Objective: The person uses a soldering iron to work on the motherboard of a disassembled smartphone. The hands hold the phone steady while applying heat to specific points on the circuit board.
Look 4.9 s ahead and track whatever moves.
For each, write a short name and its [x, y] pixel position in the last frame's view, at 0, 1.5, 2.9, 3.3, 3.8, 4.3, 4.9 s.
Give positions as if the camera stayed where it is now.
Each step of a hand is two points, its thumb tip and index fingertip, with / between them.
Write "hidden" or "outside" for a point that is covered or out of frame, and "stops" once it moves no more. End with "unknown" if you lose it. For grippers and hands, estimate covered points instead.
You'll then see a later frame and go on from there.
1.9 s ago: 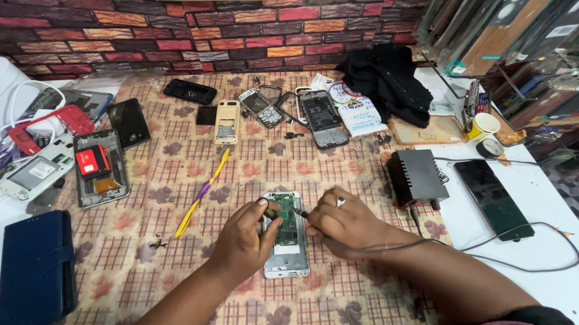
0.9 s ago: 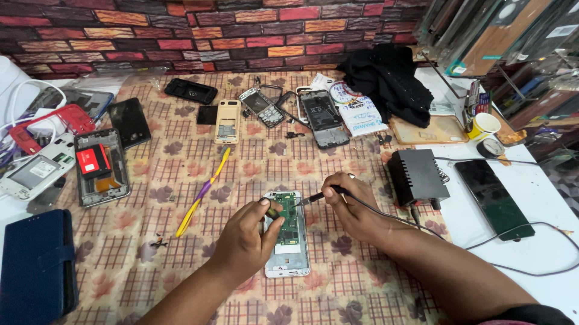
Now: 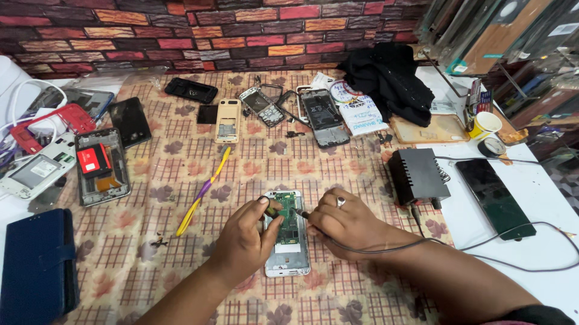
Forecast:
black corded soldering iron: [307, 215] [316, 197] stops
right hand: [314, 230]/[315, 225] [323, 191]/[325, 191] [325, 187]/[327, 186] [324, 190]/[325, 188] [323, 193]/[325, 190] [323, 190]/[325, 190] [326, 186]/[327, 186]

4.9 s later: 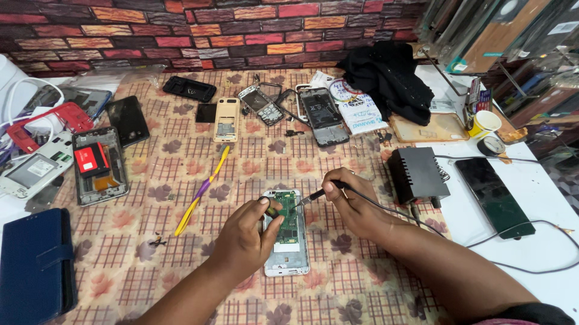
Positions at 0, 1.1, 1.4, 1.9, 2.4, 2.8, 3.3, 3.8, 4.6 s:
right hand: [326, 185]/[326, 184] [319, 198]/[322, 196] [318, 201]/[323, 198] [320, 198]/[322, 196] [319, 199]/[322, 197] [320, 199]/[322, 196] [325, 191]/[326, 188] stops

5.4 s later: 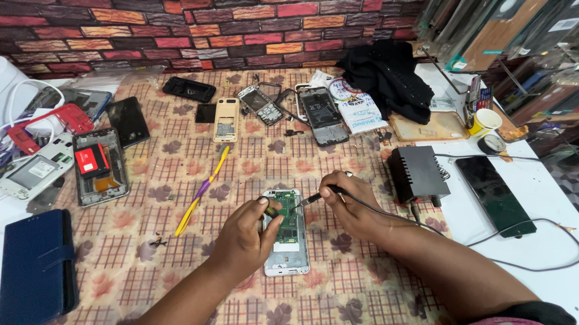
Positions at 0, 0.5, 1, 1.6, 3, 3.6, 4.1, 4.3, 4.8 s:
black corded soldering iron: [316, 197] [315, 198] [326, 183] [322, 185] [306, 185] [328, 185] [328, 188] stops
small yellow and black screwdriver: [270, 210] [270, 210] [270, 210] [270, 209] [268, 201] stops
left hand: [281, 221]/[266, 204] [281, 221]/[265, 204] [281, 220]/[265, 203] [280, 219]/[264, 200] [278, 210]/[265, 191] stops
right hand: [322, 191]/[323, 188] [322, 191]/[323, 187] [337, 166]/[332, 169] [332, 170]/[329, 175] [308, 176]/[311, 173] [343, 181]/[341, 178] [342, 184]/[340, 183] [339, 188]/[337, 185] [339, 188]/[336, 184]

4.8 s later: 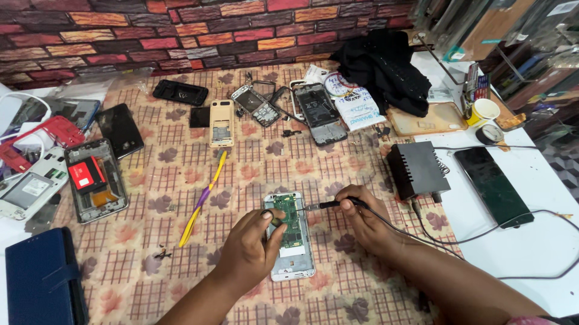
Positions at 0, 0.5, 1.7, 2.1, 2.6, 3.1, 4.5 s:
black corded soldering iron: [329, 204] [328, 208] [320, 224] [319, 224] [332, 205] [329, 207] [319, 223]
right hand: [344, 202]/[340, 197] [343, 205]/[340, 200] [329, 239]/[329, 228] [332, 241]/[331, 231] [348, 203]/[346, 200] [343, 204]/[342, 200] [330, 236]/[333, 230]

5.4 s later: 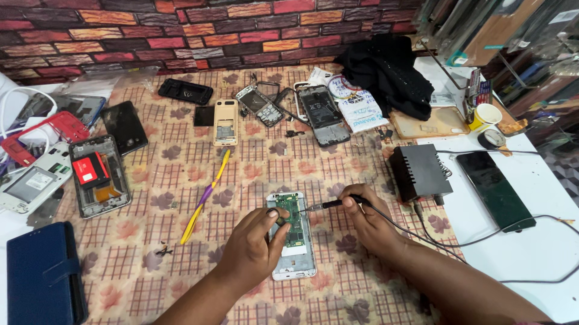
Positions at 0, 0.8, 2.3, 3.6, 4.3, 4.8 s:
black corded soldering iron: [331, 204] [320, 223] [332, 203] [336, 196] [333, 201] [331, 206]
right hand: [346, 200]/[344, 198] [328, 237]/[328, 229] [347, 199]/[344, 197] [354, 188]/[349, 190] [348, 196]/[344, 194] [344, 201]/[343, 198]

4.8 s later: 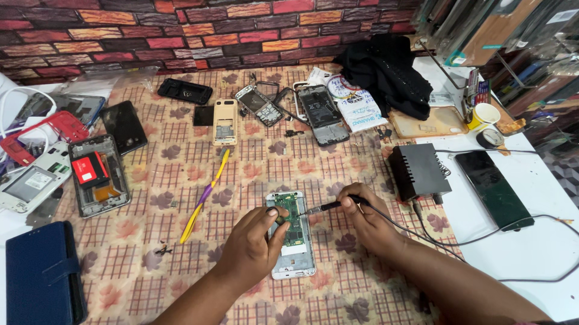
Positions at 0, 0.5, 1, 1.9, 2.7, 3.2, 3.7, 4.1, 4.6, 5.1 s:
black corded soldering iron: [330, 206] [328, 208] [328, 211] [328, 214] [327, 213] [326, 213] [324, 217] [317, 230] [324, 214] [328, 211]
right hand: [344, 200]/[343, 198] [342, 204]/[340, 202] [342, 208]/[339, 204] [342, 211]/[341, 207] [340, 211]/[338, 207] [338, 212]/[336, 207] [335, 218]/[334, 214] [322, 246]/[324, 234] [339, 213]/[338, 210] [342, 208]/[340, 204]

